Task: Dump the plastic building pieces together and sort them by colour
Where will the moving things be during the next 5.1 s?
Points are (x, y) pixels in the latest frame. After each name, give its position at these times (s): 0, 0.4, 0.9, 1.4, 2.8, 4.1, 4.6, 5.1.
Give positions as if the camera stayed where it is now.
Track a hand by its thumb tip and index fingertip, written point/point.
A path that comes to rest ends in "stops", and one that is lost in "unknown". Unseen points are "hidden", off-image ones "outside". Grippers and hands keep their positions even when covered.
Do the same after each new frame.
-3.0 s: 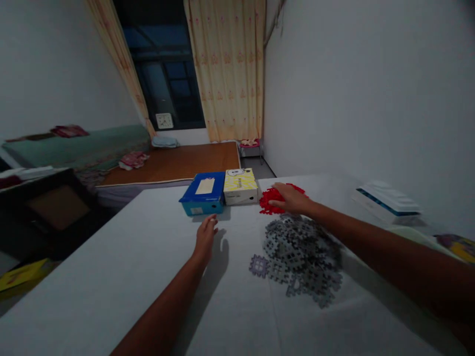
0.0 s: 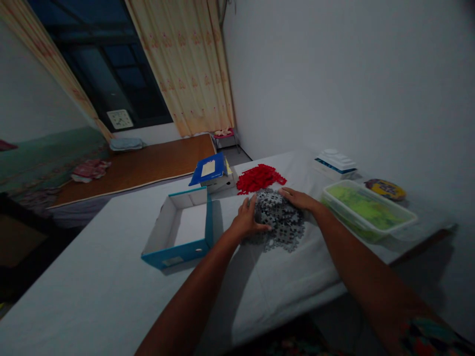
bunch of grey building pieces: (276, 216) (276, 215) (272, 213) (265, 204) (184, 225) stops
left hand: (270, 232)/(255, 196) (272, 230)/(261, 194) (270, 224)/(259, 192) (263, 217)/(252, 186) (257, 224)/(246, 195) (217, 210)/(207, 178) (175, 232)/(173, 206) (164, 232)/(173, 211)
right hand: (280, 191)/(280, 189) (270, 204)/(274, 186) (268, 206)/(270, 188) (260, 204)/(262, 184) (274, 203)/(269, 187) (220, 204)/(210, 186) (192, 208)/(187, 199) (258, 210)/(253, 210)

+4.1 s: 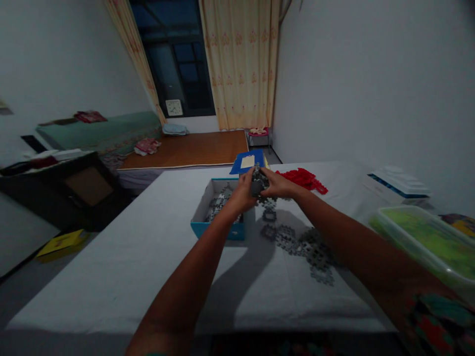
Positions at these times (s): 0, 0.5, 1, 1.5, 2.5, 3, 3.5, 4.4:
left hand: (257, 199)/(254, 168) (216, 209)/(217, 186) (209, 206)/(216, 190) (276, 262)/(275, 222) (291, 246)/(289, 214) (275, 215)/(271, 188) unknown
right hand: (261, 195)/(254, 176) (236, 192)/(232, 183) (293, 210)/(287, 210) (350, 277)/(330, 227) (296, 236)/(287, 208) (280, 215)/(271, 193) (225, 196)/(223, 182) (285, 211)/(283, 202)

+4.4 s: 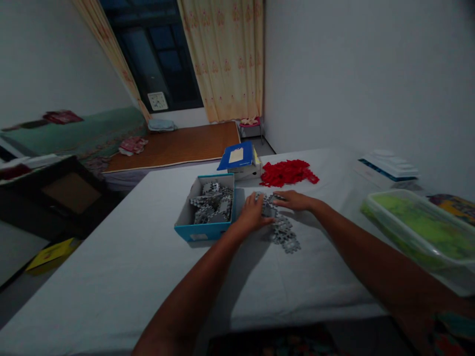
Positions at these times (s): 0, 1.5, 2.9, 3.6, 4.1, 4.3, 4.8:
left hand: (275, 223)/(263, 195) (277, 239)/(269, 202) (273, 242)/(273, 219) (278, 247)/(275, 206) (273, 245)/(276, 211) (272, 240)/(275, 208) (273, 235)/(273, 211)
right hand: (275, 205)/(274, 195) (275, 224)/(269, 217) (272, 219)/(264, 207) (287, 241)/(271, 204) (283, 239)/(271, 206) (282, 235)/(271, 207) (280, 228)/(274, 216)

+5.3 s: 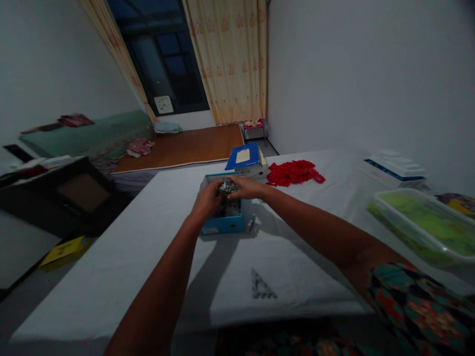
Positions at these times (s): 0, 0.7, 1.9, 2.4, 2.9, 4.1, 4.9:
blue shoebox base: (223, 213) (223, 213) (223, 213) (223, 214) (229, 214) (231, 235) (240, 211)
blue shoebox lid: (243, 156) (243, 156) (243, 156) (243, 156) (242, 151) (226, 206) (237, 190)
left hand: (220, 194)/(226, 182) (259, 299)/(277, 285) (198, 198)/(200, 191) (205, 210)/(205, 201) (201, 200)/(206, 202) (203, 194)/(210, 189) (210, 180)/(221, 178)
right hand: (230, 193)/(226, 182) (265, 230)/(254, 216) (239, 169)/(237, 169) (239, 200)/(238, 197) (254, 157)/(249, 152) (242, 206)/(242, 191) (264, 191)/(254, 183)

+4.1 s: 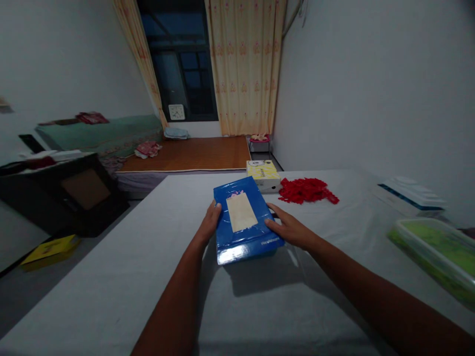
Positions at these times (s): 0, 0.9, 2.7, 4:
blue shoebox base: (247, 249) (258, 224) (361, 198) (361, 198)
blue shoebox lid: (243, 218) (258, 202) (370, 182) (370, 182)
white cardboard box base: (265, 185) (265, 185) (264, 184) (287, 222)
yellow patterned box lid: (262, 170) (262, 170) (261, 170) (252, 197)
left hand: (223, 203)/(228, 198) (234, 190)/(241, 188) (252, 175)/(251, 178) (263, 228)/(257, 198)
right hand: (265, 220)/(262, 203) (291, 206)/(278, 197) (276, 183)/(274, 170) (279, 214)/(269, 199)

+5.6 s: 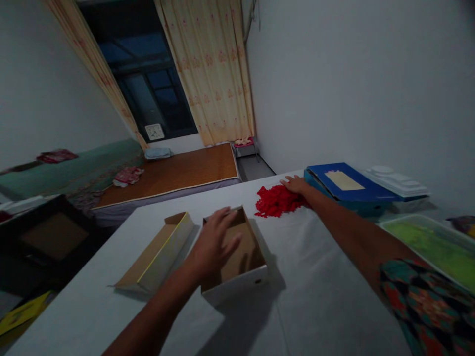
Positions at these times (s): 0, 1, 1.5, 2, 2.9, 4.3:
white cardboard box base: (234, 257) (234, 257) (234, 257) (234, 257) (234, 257) (220, 255)
bunch of red building pieces: hidden (283, 210) (264, 194) (235, 245) (227, 248) (227, 248)
left hand: (239, 235)/(237, 213) (284, 225)/(275, 190) (271, 214)/(260, 180) unknown

